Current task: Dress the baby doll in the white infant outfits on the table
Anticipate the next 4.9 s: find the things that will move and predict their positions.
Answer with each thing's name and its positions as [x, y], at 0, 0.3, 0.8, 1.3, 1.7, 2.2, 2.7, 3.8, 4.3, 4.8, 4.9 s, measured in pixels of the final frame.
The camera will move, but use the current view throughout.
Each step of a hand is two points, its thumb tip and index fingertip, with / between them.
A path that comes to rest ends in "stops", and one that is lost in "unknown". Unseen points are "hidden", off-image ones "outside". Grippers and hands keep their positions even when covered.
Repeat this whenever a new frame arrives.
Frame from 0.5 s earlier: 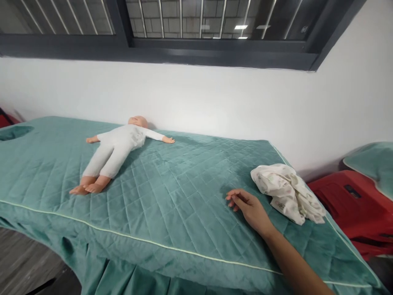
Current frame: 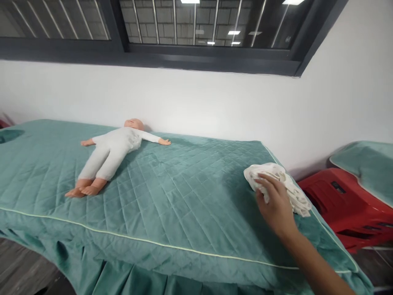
white printed infant shirt: [270, 177] [265, 179] [204, 176] [199, 174] [201, 173] [198, 175] [196, 170] [193, 181] [190, 174] [192, 175] [194, 175]
white printed infant pants: hidden hidden hidden hidden hidden hidden hidden hidden hidden [232, 202] [219, 211]
right hand: [256, 189]/[253, 179] [262, 177]/[269, 181] [210, 157]/[210, 164] [206, 169]/[204, 166] [213, 163]/[214, 168] [203, 173]/[200, 167] [244, 155]/[248, 153] [204, 176]/[206, 167] unknown

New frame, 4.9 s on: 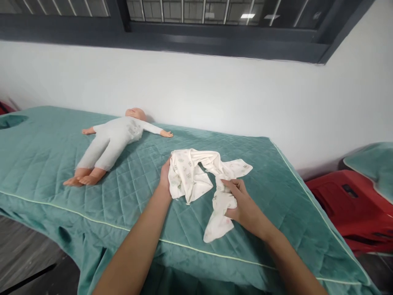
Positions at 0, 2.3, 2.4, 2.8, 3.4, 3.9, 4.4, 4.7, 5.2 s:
white printed infant shirt: [195, 170] hidden [201, 171] [200, 173] [221, 168] [230, 174] [229, 196] [234, 194] [225, 175]
white printed infant pants: [221, 213] [290, 198] [309, 213] stops
right hand: [225, 205]/[221, 183] [265, 195]/[270, 175] [248, 186]/[251, 169] [233, 172]/[231, 167] [221, 150]/[219, 145] [273, 140]/[259, 133] [250, 187]/[244, 182] [259, 186]/[251, 181] [284, 149]/[276, 142]

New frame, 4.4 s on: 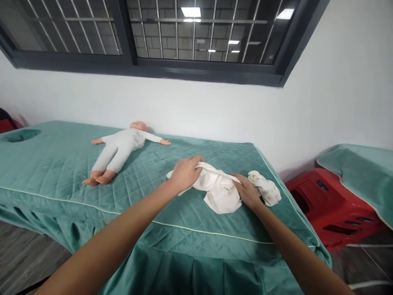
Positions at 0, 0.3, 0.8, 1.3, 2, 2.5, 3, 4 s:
white printed infant shirt: [216, 187] [220, 185] [210, 167] [201, 184] [198, 182] [199, 171] [199, 167] [201, 165]
left hand: [198, 167]/[204, 163] [203, 171]/[205, 170] [180, 140]/[177, 139] [191, 170]/[191, 170] [184, 166]/[182, 161] [189, 156]/[186, 152] [190, 151]/[187, 149] [192, 150]/[189, 149]
right hand: [233, 180]/[229, 177] [239, 179]/[235, 176] [247, 147]/[243, 143] [202, 172]/[201, 164] [202, 167]/[213, 159] [206, 157]/[214, 150] [205, 154]/[213, 148] [205, 152]/[211, 149]

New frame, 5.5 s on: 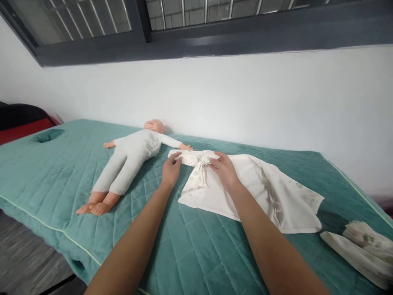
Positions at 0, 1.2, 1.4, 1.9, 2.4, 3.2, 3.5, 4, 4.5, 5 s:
white printed infant shirt: [246, 188] [253, 195] [256, 197] [255, 197] [255, 200] [251, 197] stops
left hand: [181, 157]/[182, 153] [195, 197]/[196, 192] [199, 199]/[200, 197] [196, 188]/[193, 182] [172, 187]/[169, 180] [204, 199]/[205, 201] [192, 190]/[192, 183] [194, 192]/[195, 194] [202, 195]/[200, 180] [203, 196]/[202, 180]
right hand: [211, 158]/[214, 153] [213, 168]/[216, 160] [217, 167]/[217, 158] [220, 169]/[223, 161] [212, 162]/[214, 149] [205, 171]/[200, 163] [205, 168]/[201, 165] [202, 170]/[203, 158] [214, 166]/[216, 158] [216, 166]/[217, 156]

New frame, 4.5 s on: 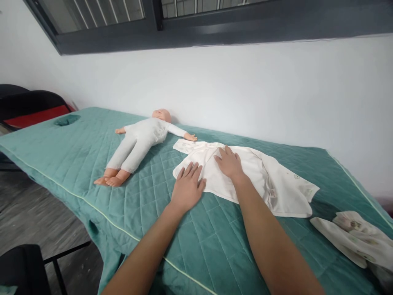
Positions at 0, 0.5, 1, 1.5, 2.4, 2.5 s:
white printed infant shirt: [246, 175] [246, 175] [246, 175] [242, 177] [237, 174] [237, 174]
left hand: [203, 179]/[202, 166] [204, 179]/[204, 166] [202, 178]/[204, 168] [200, 178]/[202, 173] [207, 182]/[206, 184] [216, 190]/[220, 186]
right hand: [217, 155]/[219, 148] [219, 155]/[220, 146] [251, 161]/[252, 154] [300, 170]/[302, 169] [263, 173]/[262, 159] [269, 176]/[261, 158]

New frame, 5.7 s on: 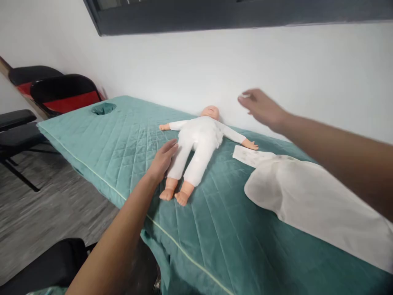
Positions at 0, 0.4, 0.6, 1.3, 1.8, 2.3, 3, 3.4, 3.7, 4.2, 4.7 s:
baby doll with white cloth body: [200, 134] [203, 133] [208, 131] [345, 189] [332, 186] [326, 184] [361, 192] [356, 193] [355, 194] [356, 200] [354, 198]
white printed infant shirt: [319, 201] [319, 201] [319, 201] [319, 201] [319, 201] [265, 198] [279, 200] [283, 200] [285, 201] [277, 194] [280, 194]
left hand: [178, 145]/[179, 141] [189, 134]/[194, 141] [195, 132]/[202, 139] [377, 219]/[335, 192] [292, 179]/[290, 179] [275, 172]/[269, 170] [266, 165]/[266, 166] [272, 163]/[271, 166] [284, 167]/[280, 169] [272, 169]/[267, 166] [284, 176]/[275, 183]
right hand: [245, 101]/[243, 101] [209, 112]/[215, 120] [216, 108]/[223, 116] [364, 155]/[356, 154] [355, 156]/[350, 151] [278, 167]/[273, 160] [294, 172]/[294, 170] [292, 173]/[294, 170] [288, 170]/[290, 167] [344, 172]/[335, 163] outside

